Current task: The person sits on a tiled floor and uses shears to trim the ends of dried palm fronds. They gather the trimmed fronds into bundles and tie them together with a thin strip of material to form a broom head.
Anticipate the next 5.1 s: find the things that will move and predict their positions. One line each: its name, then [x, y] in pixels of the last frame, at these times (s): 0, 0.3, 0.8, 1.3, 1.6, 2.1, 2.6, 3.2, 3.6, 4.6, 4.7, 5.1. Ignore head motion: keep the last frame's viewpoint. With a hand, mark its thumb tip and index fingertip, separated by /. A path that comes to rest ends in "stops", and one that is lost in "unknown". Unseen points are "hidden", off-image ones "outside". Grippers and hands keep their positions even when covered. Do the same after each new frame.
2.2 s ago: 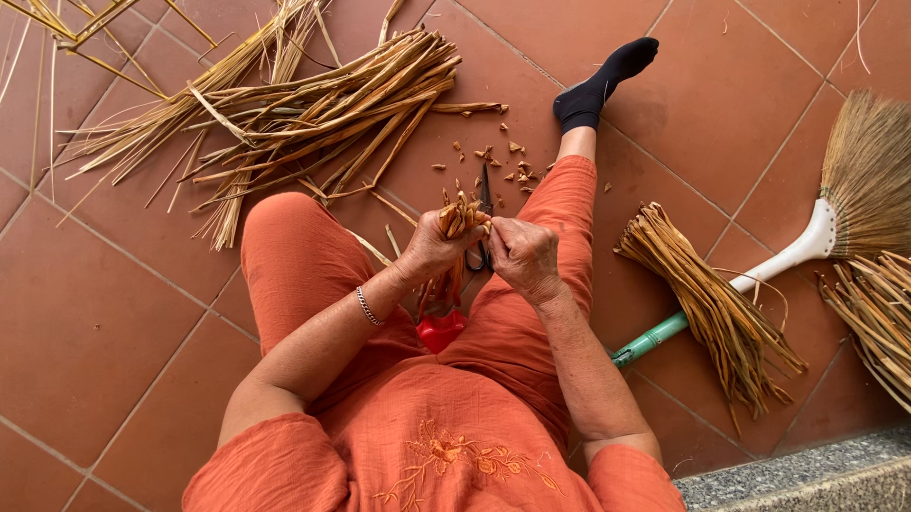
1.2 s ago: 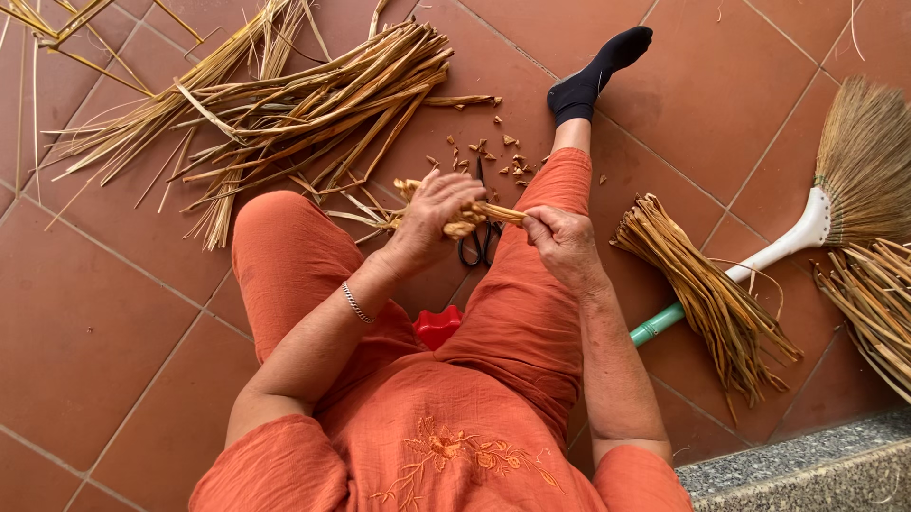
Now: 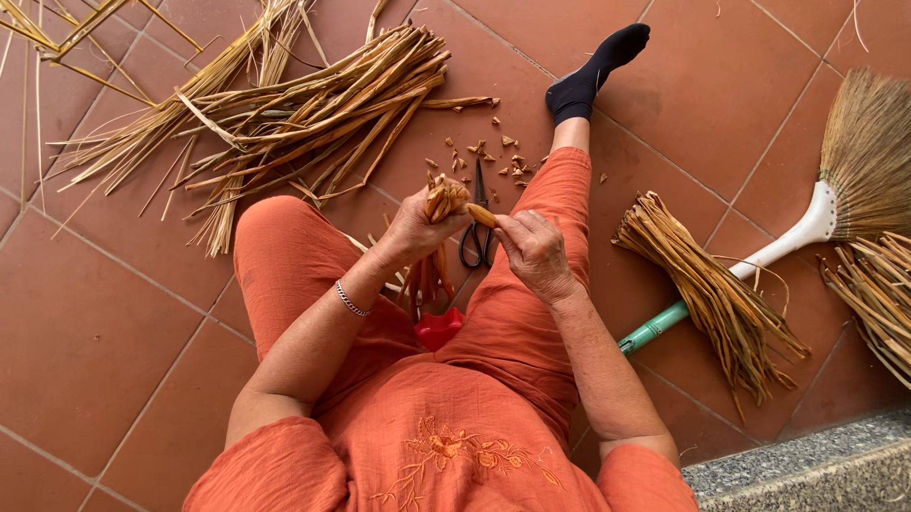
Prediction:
small bundle of dried fronds: [434, 235] [441, 240] [449, 254] [452, 250] [462, 243] [445, 255] [441, 267] [450, 251] [445, 267] [367, 138] [401, 154] [637, 298]
left hand: [467, 218]/[464, 202] [476, 231]/[476, 224] [487, 239]/[494, 223] [485, 228]/[479, 229] [484, 220]/[493, 209] [476, 238]/[481, 236] [472, 246]/[479, 239] [479, 231]/[486, 227] [497, 234]/[498, 203] outside/[208, 6] outside/[228, 26] [564, 174]/[571, 192]
right hand: [495, 231]/[497, 216] [505, 224]/[506, 219] [498, 228]/[500, 221] [491, 227]/[493, 225] [521, 217]/[519, 200] [677, 170]/[665, 168] [691, 155]/[681, 156] [473, 213]/[470, 199] [431, 226]/[434, 169] [466, 250]/[468, 235] [508, 258]/[516, 236] [680, 372]/[709, 343]

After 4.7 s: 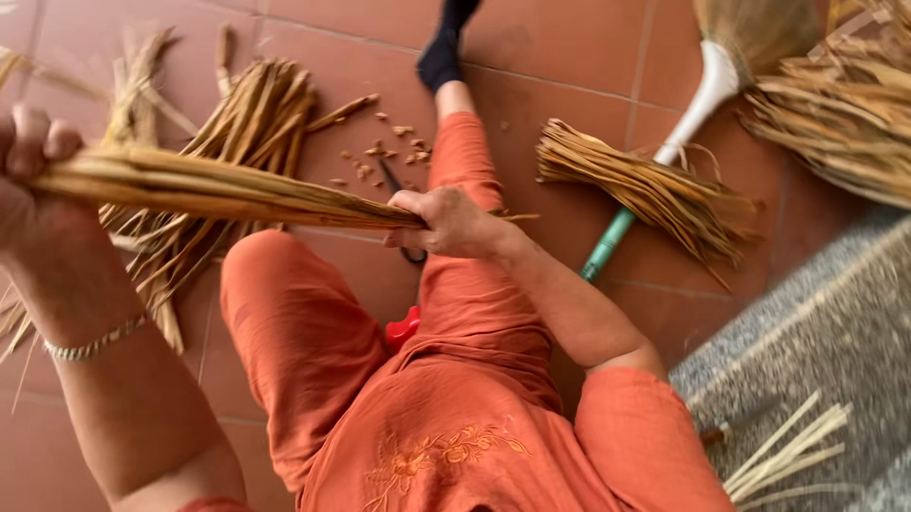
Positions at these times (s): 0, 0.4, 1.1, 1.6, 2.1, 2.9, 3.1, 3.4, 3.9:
small bundle of dried fronds: [235, 192] [539, 225] [579, 244] [636, 182] hidden hidden hidden hidden hidden
left hand: outside [415, 140]/[430, 154] [505, 223]/[505, 193] [435, 187]/[434, 176] [409, 190]/[406, 180] [379, 195]/[375, 190] [387, 204]/[381, 197] [389, 210]/[384, 204] [392, 209]/[388, 201]
right hand: [385, 244]/[384, 221] [612, 275]/[629, 237] [592, 270]/[586, 231] [615, 187]/[599, 160] [573, 201]/[590, 136] [595, 212]/[620, 141] [595, 224]/[615, 152] [614, 210]/[613, 164] [614, 205]/[611, 175]

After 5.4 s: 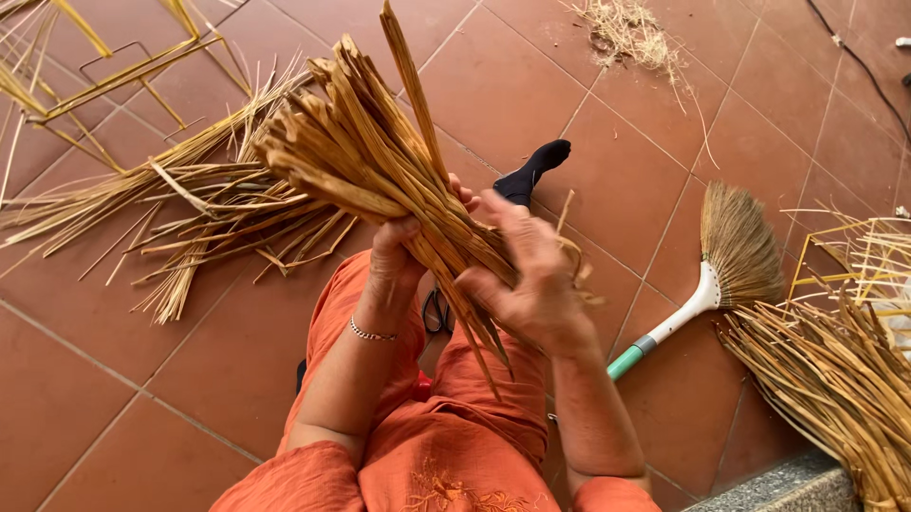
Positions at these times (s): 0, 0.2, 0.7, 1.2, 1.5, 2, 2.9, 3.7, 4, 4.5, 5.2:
thick bundle of trimmed dried fronds: [406, 192] [398, 205] [382, 208] [409, 198] [461, 220] [479, 230] [292, 251] [311, 301] [307, 302] [297, 307] [297, 314]
thin frond tying strip: hidden hidden [523, 243] [687, 224] [603, 200] [518, 206] [385, 301] [411, 281] [378, 247] [366, 239] [383, 227]
left hand: [417, 219]/[445, 175] [398, 218]/[437, 175] [378, 211]/[413, 161] [410, 204]/[428, 170] [464, 235]/[476, 201] [484, 221]/[497, 185] [402, 246]/[392, 209] [393, 267]/[395, 228] [396, 260]/[394, 231] [381, 244]/[340, 191] [377, 254]/[380, 220]
right hand: [463, 281]/[495, 201] [504, 245]/[510, 226] [549, 254]/[550, 249] [710, 239]/[714, 234] [624, 206]/[624, 203] [553, 204]/[547, 190] [409, 279]/[393, 268] [395, 253]/[396, 245] [380, 232]/[386, 221] [371, 227]/[376, 216] [386, 228]/[386, 216]

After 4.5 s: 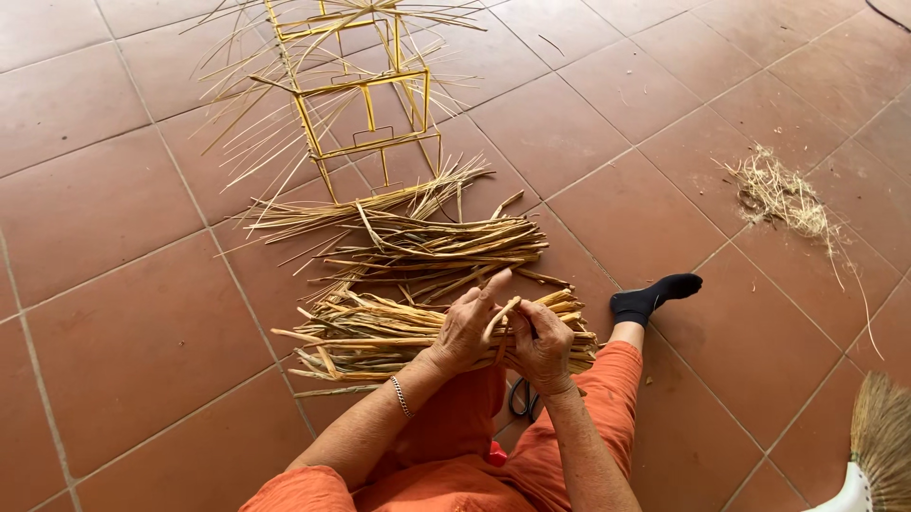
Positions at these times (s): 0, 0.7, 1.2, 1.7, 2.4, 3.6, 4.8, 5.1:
thick bundle of trimmed dried fronds: [441, 337] [436, 346] [442, 347] [438, 342] [458, 341] [461, 331] [459, 335] [441, 338]
thin frond tying strip: [501, 316] [517, 312] [509, 297] [497, 296] [506, 335] [487, 319] [526, 328] [508, 334]
left hand: [508, 327]/[500, 272] [503, 332]/[516, 307] [519, 352]/[519, 335] [510, 325]/[509, 328] [507, 334]/[508, 326] [482, 290]/[472, 297] [510, 337]/[517, 321] [502, 329]/[506, 323]
right hand: [510, 308]/[516, 301] [519, 314]/[525, 303] [520, 297]/[529, 296] [528, 310]/[534, 294] [510, 340]/[517, 337] [516, 364]/[520, 356] [533, 318]/[540, 313] [512, 340]/[514, 331]

